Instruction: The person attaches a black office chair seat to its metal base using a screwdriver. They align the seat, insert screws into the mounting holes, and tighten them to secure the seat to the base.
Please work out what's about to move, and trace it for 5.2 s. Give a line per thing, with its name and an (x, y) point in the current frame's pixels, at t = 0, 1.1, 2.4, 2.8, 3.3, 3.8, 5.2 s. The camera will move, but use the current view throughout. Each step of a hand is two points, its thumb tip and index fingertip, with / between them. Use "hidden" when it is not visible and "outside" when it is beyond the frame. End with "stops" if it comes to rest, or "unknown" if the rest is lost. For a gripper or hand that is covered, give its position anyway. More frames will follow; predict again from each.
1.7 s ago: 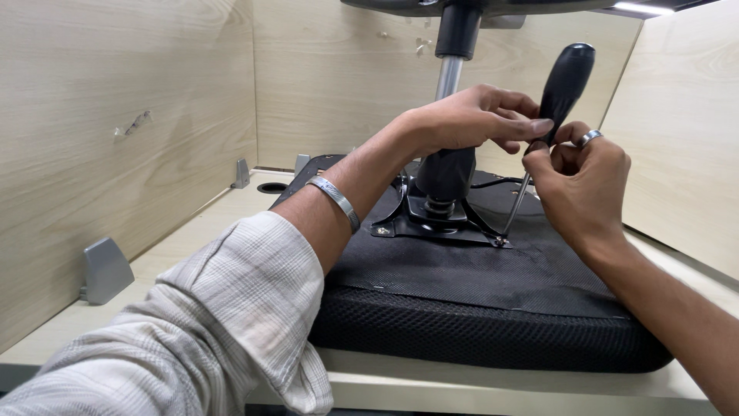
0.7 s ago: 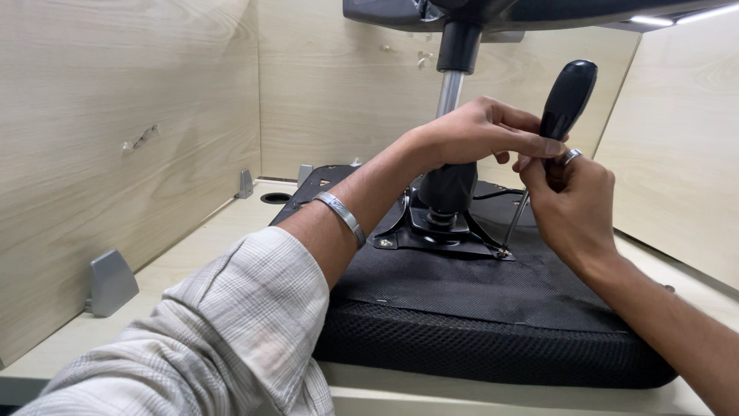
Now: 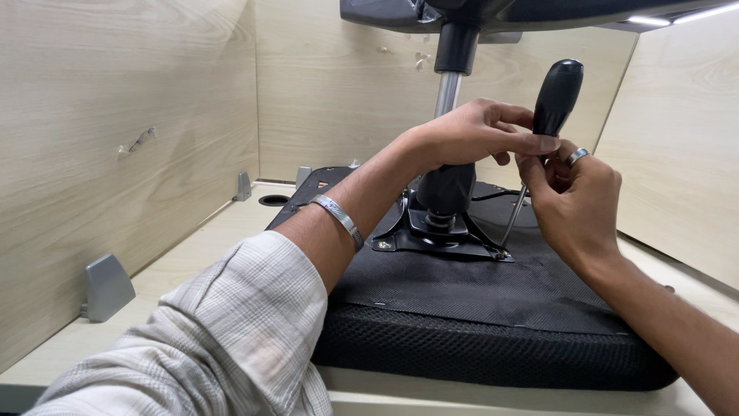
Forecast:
left hand: (548, 150)/(542, 137) (552, 154)/(535, 140) (545, 147)/(537, 129) (544, 149)/(531, 126) (547, 150)/(527, 147) stops

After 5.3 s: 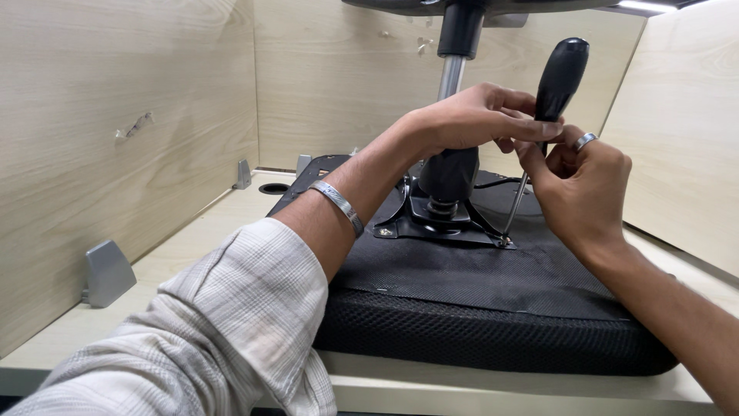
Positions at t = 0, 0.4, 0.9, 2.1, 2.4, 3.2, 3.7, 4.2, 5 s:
left hand: (551, 139)/(542, 128) (553, 142)/(529, 136) (554, 140)/(537, 130) (554, 137)/(536, 128) (550, 139)/(545, 126) (546, 136)/(546, 118) (549, 136)/(540, 125) (549, 134)/(541, 128) (550, 135)/(535, 130)
right hand: (523, 142)/(530, 153) (520, 147)/(538, 153) (525, 146)/(540, 151) (524, 146)/(533, 156) (536, 147)/(526, 155) (536, 145)/(530, 152) (530, 139)/(536, 151) (528, 140)/(547, 138) (527, 142)/(538, 150)

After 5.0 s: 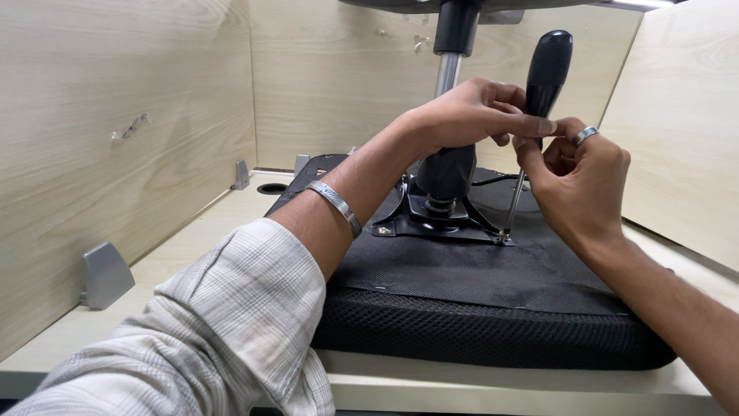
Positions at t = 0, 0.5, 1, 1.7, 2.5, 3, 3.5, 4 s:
left hand: (546, 132)/(531, 126) (548, 135)/(540, 122) (546, 128)/(542, 116) (547, 130)/(537, 120) (548, 132)/(541, 120) (548, 130)/(542, 116) (546, 126)/(541, 118) (550, 127)/(540, 122)
right hand: (524, 138)/(534, 146) (529, 138)/(525, 154) (527, 140)/(524, 155) (528, 141)/(521, 155) (536, 138)/(527, 151) (534, 138)/(526, 145) stops

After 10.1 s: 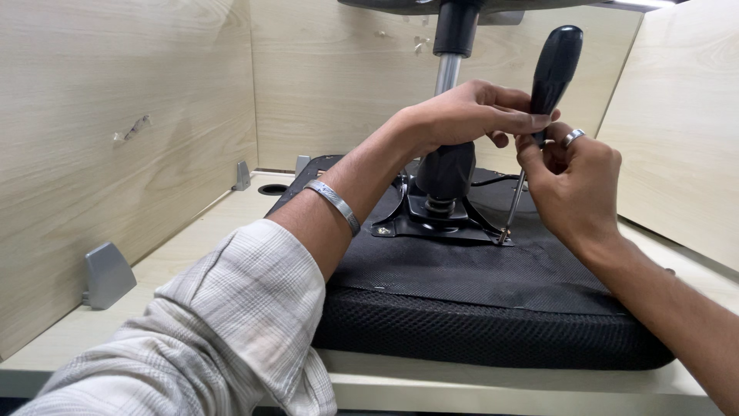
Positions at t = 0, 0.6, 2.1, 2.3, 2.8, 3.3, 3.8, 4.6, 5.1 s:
right hand: (523, 140)/(522, 153) (536, 134)/(525, 135) (522, 139)/(521, 144) (517, 142)/(531, 145) (527, 136)/(530, 146) (526, 137)/(521, 148) (529, 136)/(523, 143) stops

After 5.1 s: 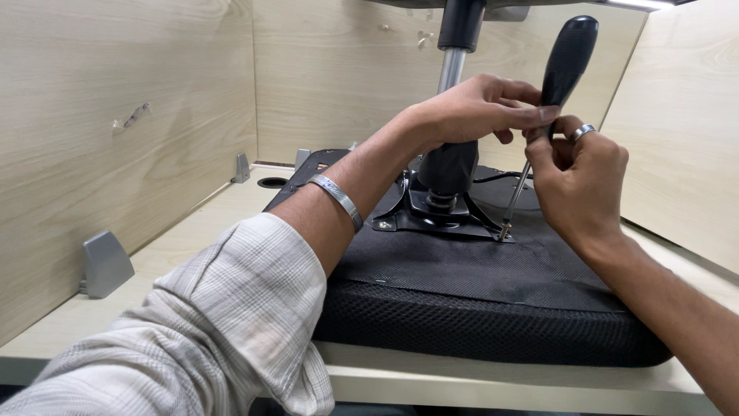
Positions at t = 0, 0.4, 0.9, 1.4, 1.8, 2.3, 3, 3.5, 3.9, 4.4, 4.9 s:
black-handled screwdriver: (548, 113) (549, 113) (546, 114) (547, 114) (542, 113) (547, 113) (536, 111) (541, 108) (536, 110) (599, 103) (617, 103)
left hand: (553, 120)/(539, 109) (549, 121)/(542, 117) (554, 123)/(531, 124) (553, 124)/(536, 118) (555, 127)/(538, 119) (560, 121)/(536, 113) (559, 116)/(535, 107) (558, 120)/(538, 113) (557, 124)/(529, 115) (538, 177)/(525, 172) (501, 233)/(509, 225)
right hand: (534, 134)/(532, 139) (531, 131)/(530, 142) (526, 131)/(533, 147) (527, 132)/(533, 144) (527, 136)/(536, 146) (535, 131)/(545, 137) (532, 133)/(527, 135) (527, 133)/(522, 144) (513, 137)/(534, 138) (581, 100)/(586, 115) (594, 102)/(601, 113)

